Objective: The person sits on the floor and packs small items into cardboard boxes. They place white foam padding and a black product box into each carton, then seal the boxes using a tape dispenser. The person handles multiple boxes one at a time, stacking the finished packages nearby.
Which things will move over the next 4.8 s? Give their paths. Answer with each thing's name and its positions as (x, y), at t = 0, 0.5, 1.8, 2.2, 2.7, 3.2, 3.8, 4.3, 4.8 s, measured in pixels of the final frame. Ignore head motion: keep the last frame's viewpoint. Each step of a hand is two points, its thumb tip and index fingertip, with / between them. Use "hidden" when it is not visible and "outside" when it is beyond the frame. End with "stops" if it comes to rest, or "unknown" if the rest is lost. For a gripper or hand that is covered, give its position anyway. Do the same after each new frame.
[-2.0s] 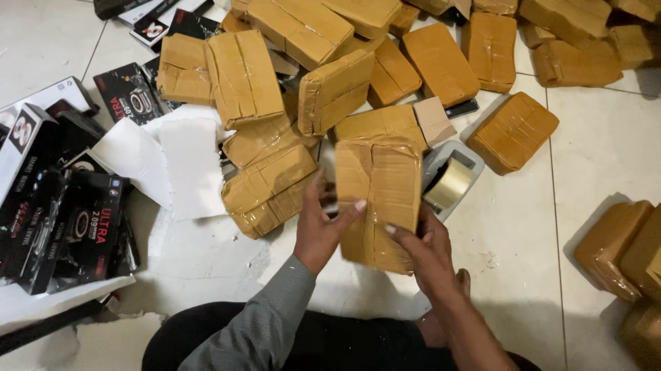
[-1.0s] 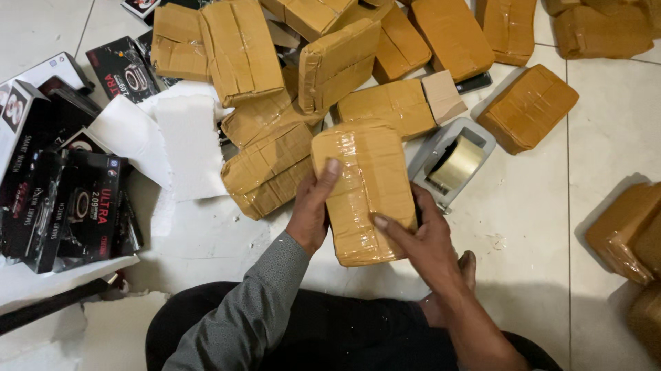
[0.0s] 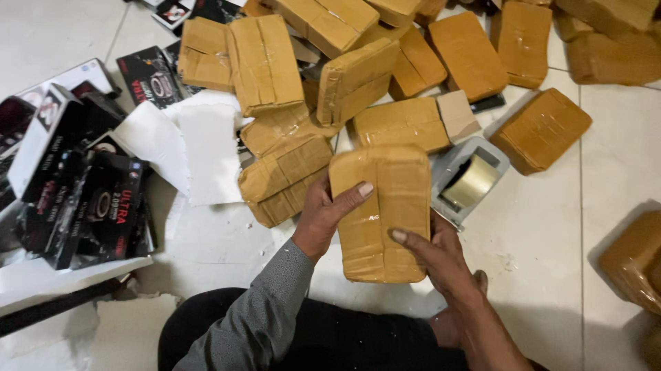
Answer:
brown cardboard carton with flaps: (381, 213) (396, 214) (385, 193) (384, 194) (379, 191) (386, 237) (388, 253) (395, 249) (400, 250)
left hand: (364, 189)/(361, 170) (385, 229)/(376, 196) (382, 209)/(373, 182) (373, 200)/(369, 177) (367, 197)/(356, 165) (389, 257)/(392, 186) (377, 212)/(360, 173) (366, 212)/(363, 192) (372, 254)/(369, 221)
right hand: (397, 233)/(399, 209) (397, 234)/(401, 194) (402, 231)/(432, 187) (409, 234)/(439, 190) (401, 251)/(424, 194) (428, 237)/(415, 220) (401, 235)/(432, 204) (401, 229)/(403, 209) (399, 233)/(403, 212)

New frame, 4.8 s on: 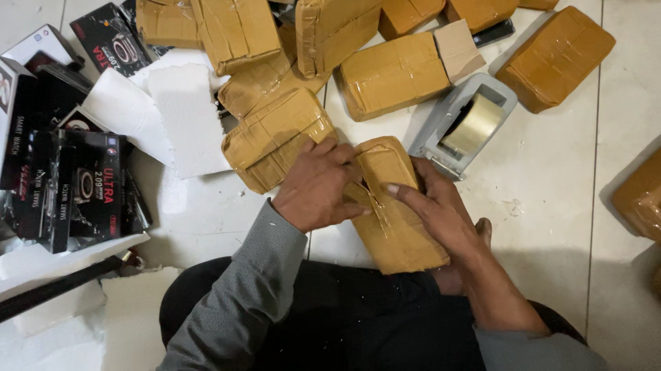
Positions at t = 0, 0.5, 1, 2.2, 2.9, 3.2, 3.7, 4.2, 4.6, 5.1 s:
brown cardboard carton with flaps: (393, 206) (399, 219) (409, 213) (358, 185) (370, 192) (361, 198) (364, 183) (356, 164) (363, 167) (379, 206)
left hand: (363, 213)/(357, 177) (375, 240)/(373, 200) (382, 252)/(390, 213) (316, 159)/(309, 133) (323, 146)/(315, 145) (328, 150)/(326, 148) (316, 140)/(314, 120) (309, 142)/(304, 131) (316, 144)/(325, 133) (325, 155)/(322, 141)
right hand: (391, 188)/(396, 164) (396, 179)/(395, 180) (408, 171)/(407, 171) (415, 180)/(409, 163) (430, 178)/(428, 145) (406, 189)/(391, 166) (373, 227)/(365, 222) (362, 250)/(366, 224) (373, 212)/(365, 197) (377, 215)/(365, 200)

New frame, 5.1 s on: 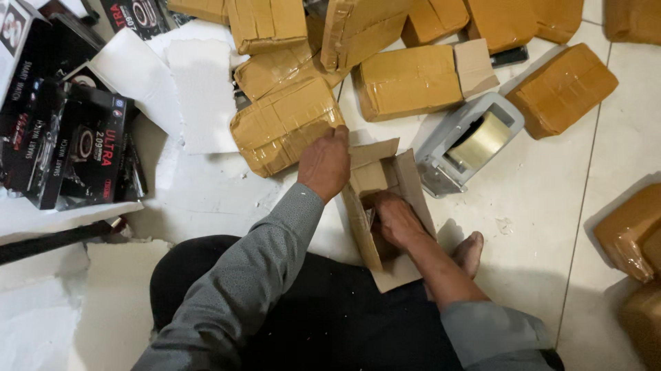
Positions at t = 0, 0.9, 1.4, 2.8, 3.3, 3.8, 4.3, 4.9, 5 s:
brown cardboard carton with flaps: (384, 211) (397, 211) (392, 197) (374, 189) (366, 199) (371, 205) (383, 203) (389, 200) (388, 201)
left hand: (340, 155)/(340, 141) (370, 210)/(391, 184) (365, 179)/(383, 179) (346, 179)/(349, 177) (382, 198)/(378, 192) (380, 194)/(372, 191) (299, 102)/(307, 112) (193, 170)/(192, 166) (176, 200)/(174, 195)
right hand: (379, 220)/(370, 204) (397, 205)/(386, 199) (392, 203)/(398, 197) (391, 213)/(394, 196) (383, 212)/(383, 212) (394, 206)/(397, 214) (397, 214)/(399, 205) (381, 218)/(390, 205) (379, 219)/(387, 204)

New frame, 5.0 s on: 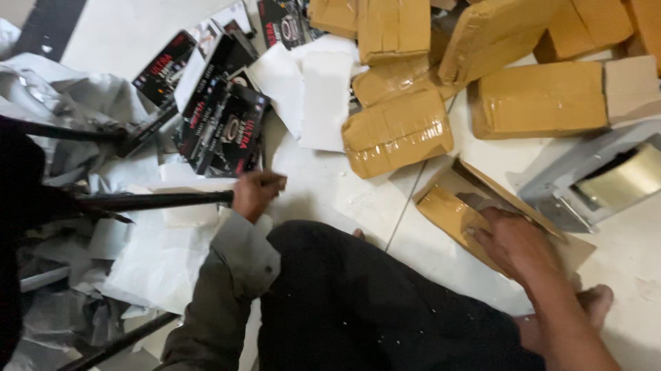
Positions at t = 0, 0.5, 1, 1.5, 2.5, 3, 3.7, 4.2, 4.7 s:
brown cardboard carton with flaps: (487, 216) (484, 216) (483, 219) (490, 217) (476, 212) (480, 229) (469, 229) (462, 213) (451, 204)
black Ultra smartwatch box: (238, 129) (238, 129) (238, 129) (242, 119) (397, 130) (421, 168) (384, 170) (339, 138) (337, 136)
tape-wrapped brown box: (398, 132) (398, 132) (398, 132) (398, 132) (398, 132) (398, 132) (398, 172) (358, 145) (349, 149)
left hand: (287, 180)/(286, 175) (280, 194)/(258, 188) (298, 148)/(291, 139) (269, 140)/(235, 119) (376, 107)/(400, 102) (432, 181)/(413, 122) (398, 207)/(378, 136) (376, 156)/(370, 116) (418, 175)/(404, 153)
right hand: (474, 233)/(486, 220) (471, 233)/(481, 219) (467, 236)/(481, 225) (478, 240)/(485, 217) (517, 222)/(524, 213) (507, 237)/(533, 213) (493, 234)/(524, 202) (493, 224)/(519, 193) (513, 203)/(526, 180)

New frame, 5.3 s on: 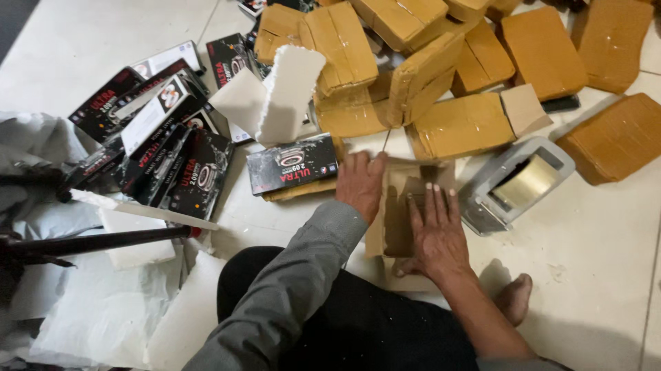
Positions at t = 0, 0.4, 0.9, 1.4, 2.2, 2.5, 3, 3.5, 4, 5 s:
brown cardboard carton with flaps: (411, 216) (412, 211) (417, 210) (417, 231) (419, 230) (416, 230) (416, 229) (418, 228) (423, 221) (432, 220)
left hand: (369, 186)/(379, 155) (392, 175)/(389, 143) (421, 164)/(410, 151) (403, 183)/(389, 179) (403, 186)/(391, 183) (410, 187)/(394, 182) (415, 185)/(403, 178) (418, 181)/(397, 164) (393, 251)/(436, 203) (394, 189)/(384, 141)
right hand: (399, 278)/(413, 195) (410, 280)/(426, 246) (414, 249)/(410, 230) (421, 229)/(422, 207) (407, 224)/(399, 195) (414, 231)/(398, 202) (407, 217)/(397, 197) (400, 221)/(394, 198) (429, 229)/(422, 215) (448, 223)/(441, 207)

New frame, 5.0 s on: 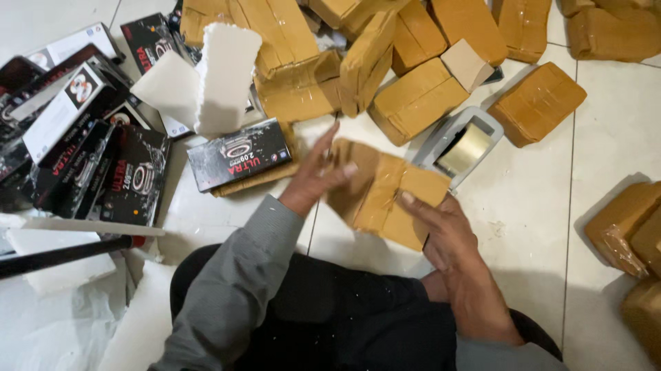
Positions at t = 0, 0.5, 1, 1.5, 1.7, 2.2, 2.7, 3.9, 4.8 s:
brown cardboard carton with flaps: (390, 196) (389, 200) (370, 194) (378, 183) (377, 182) (377, 182) (371, 177) (360, 185) (366, 189)
white foam sheet with ragged edge: (225, 79) (225, 79) (225, 79) (225, 79) (225, 79) (237, 68) (149, 82) (202, 112) (202, 112)
white foam sheet: (166, 88) (166, 88) (166, 88) (172, 90) (118, 58) (98, 111) stops
white foam sheet: hidden hidden hidden hidden (200, 95) (200, 95) (200, 95) (370, 220) (383, 190)
left hand: (351, 170)/(335, 124) (364, 163)/(366, 140) (307, 128)/(301, 125) (185, 107)/(175, 104) (105, 70)/(94, 72) (271, 103)/(200, 65) (213, 121)/(194, 73) (329, 230)/(341, 232) (401, 230)/(379, 192)
right hand: (406, 196)/(397, 182) (395, 202)/(387, 194) (374, 258)/(373, 255) (361, 256)/(371, 203) (365, 259)/(372, 215) (363, 259)/(372, 226) (361, 251)/(368, 229) (367, 252)/(361, 236) (367, 236)/(362, 231)

